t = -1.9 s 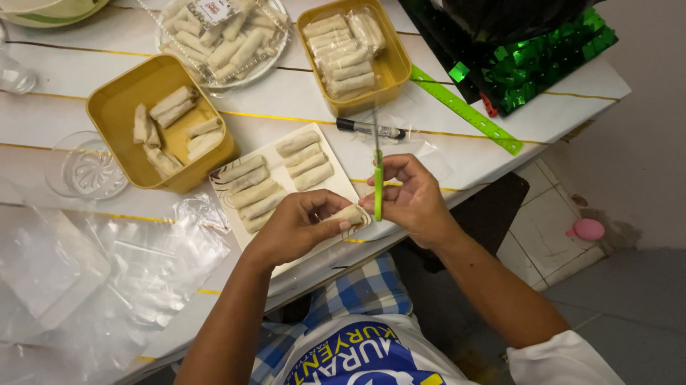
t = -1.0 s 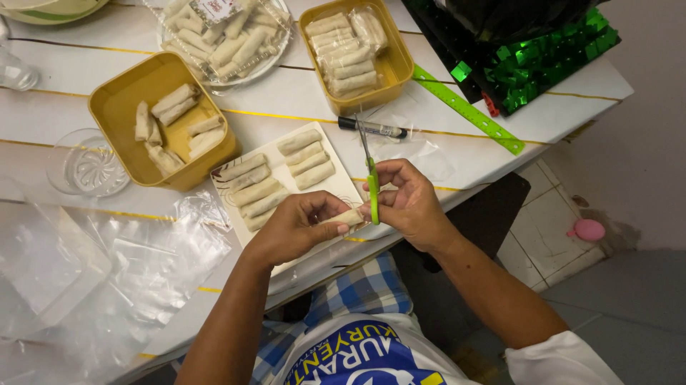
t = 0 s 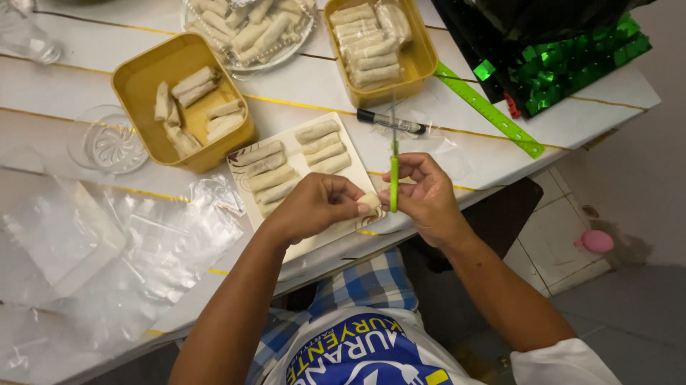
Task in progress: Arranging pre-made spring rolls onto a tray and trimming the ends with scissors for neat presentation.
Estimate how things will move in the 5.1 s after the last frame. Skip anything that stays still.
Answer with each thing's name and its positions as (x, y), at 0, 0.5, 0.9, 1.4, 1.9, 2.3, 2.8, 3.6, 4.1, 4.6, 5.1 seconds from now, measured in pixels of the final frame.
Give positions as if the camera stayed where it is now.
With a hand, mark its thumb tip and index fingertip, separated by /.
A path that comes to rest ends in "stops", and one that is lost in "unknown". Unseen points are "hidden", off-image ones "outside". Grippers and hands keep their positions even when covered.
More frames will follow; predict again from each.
green-handled scissors: (394, 156) (406, 193) (410, 220) (408, 220) (406, 222) (404, 221) (409, 219) (418, 211) (413, 213) (414, 218) (410, 218)
pale uncooked spring roll: (364, 203) (344, 190) (353, 187) (362, 191) (362, 193) (362, 193) (370, 190) (370, 180) (372, 183) (372, 174) (376, 174)
left hand: (367, 213)/(366, 203) (352, 195)/(353, 182) (363, 193)/(365, 177) (373, 196)/(377, 180) (378, 198)/(381, 184) (379, 198)/(380, 187) (386, 192)/(387, 182) (383, 184)/(381, 170) (385, 189)/(380, 173) (384, 178)/(381, 154) (384, 175)/(385, 158)
right hand: (381, 196)/(395, 160) (401, 231)/(405, 191) (415, 261)/(415, 220) (416, 258)/(413, 220) (414, 260)/(411, 224) (414, 257)/(408, 222) (416, 252)/(413, 219) (419, 247)/(414, 220) (416, 253)/(411, 223) (420, 258)/(415, 230) (415, 259)/(406, 231)

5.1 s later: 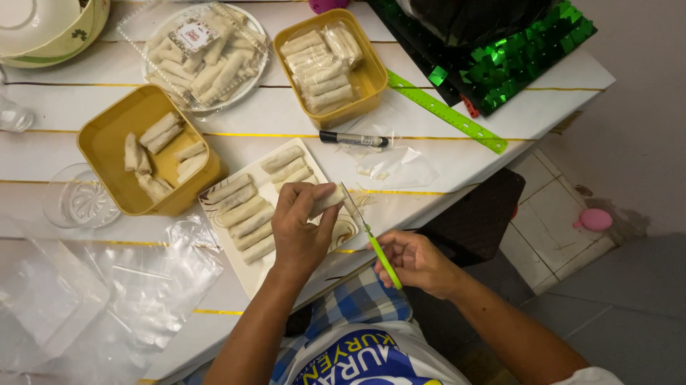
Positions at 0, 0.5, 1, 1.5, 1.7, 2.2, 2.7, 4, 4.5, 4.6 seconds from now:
green-handled scissors: (371, 236) (370, 235) (371, 235) (375, 234) (379, 225) (384, 222) (384, 203) (377, 183) (366, 185) (372, 187)
pale uncooked spring roll: (326, 201) (329, 203) (331, 204) (333, 207) (332, 207) (330, 207) (299, 192) (319, 239) stops
left hand: (335, 200)/(331, 184) (339, 203)/(334, 191) (341, 205)/(338, 192) (344, 209)/(341, 197) (344, 212)/(341, 196) (338, 212)/(330, 189) (301, 202)/(296, 187) (253, 199)/(253, 181) (285, 216)/(281, 206) (284, 215)/(281, 205)
right hand: (380, 277)/(370, 250) (378, 273)/(369, 247) (378, 272)/(371, 247) (377, 269)/(376, 247) (382, 263)/(379, 240) (386, 255)/(385, 231) (400, 235)/(400, 199) (401, 208)/(399, 185) (370, 223)/(363, 200) (357, 234)/(349, 209)

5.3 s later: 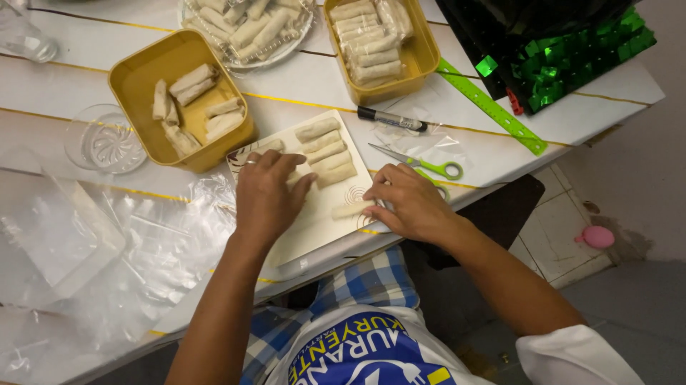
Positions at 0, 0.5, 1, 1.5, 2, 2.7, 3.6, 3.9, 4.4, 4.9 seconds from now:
pale uncooked spring roll: (353, 209) (337, 187) (337, 188) (337, 188) (337, 188) (348, 183) (354, 198) (354, 199) (349, 197) (345, 186)
left hand: (306, 175)/(303, 159) (296, 177)/(292, 165) (316, 205)/(311, 184) (286, 185)/(281, 177) (304, 202)/(298, 186) (342, 189)/(336, 188) (356, 210)/(357, 199) (355, 212)/(353, 198) (342, 213)/(347, 196) (334, 201)/(334, 184)
right hand: (366, 212)/(367, 201) (351, 184)/(356, 170) (353, 191)/(358, 164) (348, 191)/(347, 182) (347, 188)/(345, 169) (364, 197)/(366, 171) (356, 206)/(358, 183) (357, 205)/(360, 175) (361, 199)/(362, 180) (355, 191)/(361, 165)

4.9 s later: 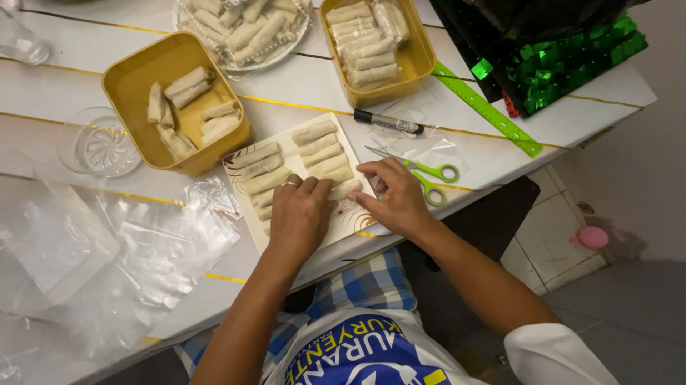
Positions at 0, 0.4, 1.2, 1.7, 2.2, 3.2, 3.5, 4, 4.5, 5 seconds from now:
left hand: (331, 205)/(331, 188) (326, 210)/(323, 184) (303, 212)/(296, 189) (305, 209)/(298, 186) (293, 198)/(281, 177) (275, 189)/(266, 174) (261, 189)/(251, 173) (233, 208)/(220, 197) (225, 228)/(218, 220) (239, 241)/(233, 234)
right hand: (352, 195)/(358, 169) (348, 191)/(354, 174) (344, 197)/(352, 172) (343, 197)/(352, 170) (339, 195)/(346, 163) (332, 185)/(338, 146) (337, 186)/(343, 145) (341, 191)/(345, 143) (360, 160)/(363, 126) (368, 160)/(358, 148)

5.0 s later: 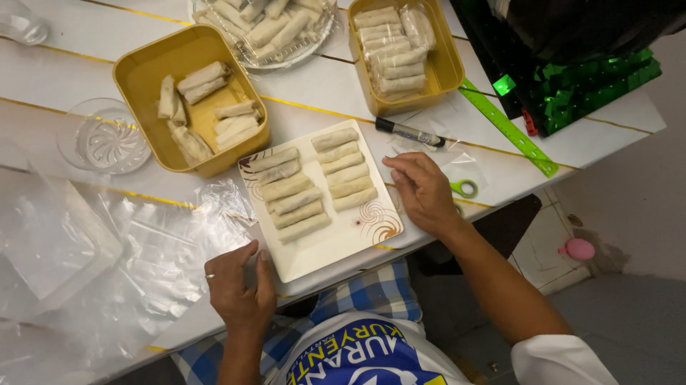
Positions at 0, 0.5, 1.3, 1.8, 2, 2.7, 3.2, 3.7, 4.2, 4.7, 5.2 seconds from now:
right hand: (396, 172)/(386, 160) (386, 169)/(372, 154) (389, 169)/(376, 156) (382, 167)/(368, 153) (380, 167)/(368, 154) (381, 163)/(368, 147) (379, 155)/(366, 137) (375, 150)/(363, 135) (372, 147)/(358, 133) stops

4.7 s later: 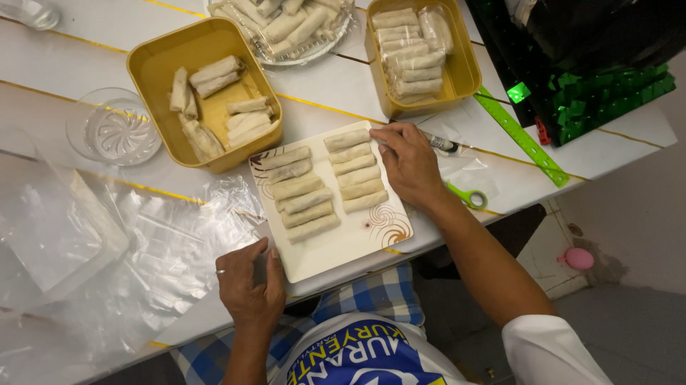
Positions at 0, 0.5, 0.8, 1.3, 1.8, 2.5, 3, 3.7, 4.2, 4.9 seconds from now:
left hand: (270, 252)/(265, 243) (269, 250)/(265, 243) (270, 251)/(265, 241) (270, 251)/(266, 243) (268, 251)/(263, 244) (198, 285)/(182, 277) (139, 322)/(106, 318) (236, 284)/(224, 268) (289, 229)/(279, 210) (303, 218)/(299, 207)
right hand: (385, 147)/(372, 131) (385, 146)/(374, 131) (390, 152)/(379, 133) (394, 153)/(386, 132) (410, 149)/(404, 136) (391, 180)/(385, 168) (317, 289)/(313, 277) (363, 223)/(357, 203) (352, 216)/(337, 193) (351, 214)/(334, 193)

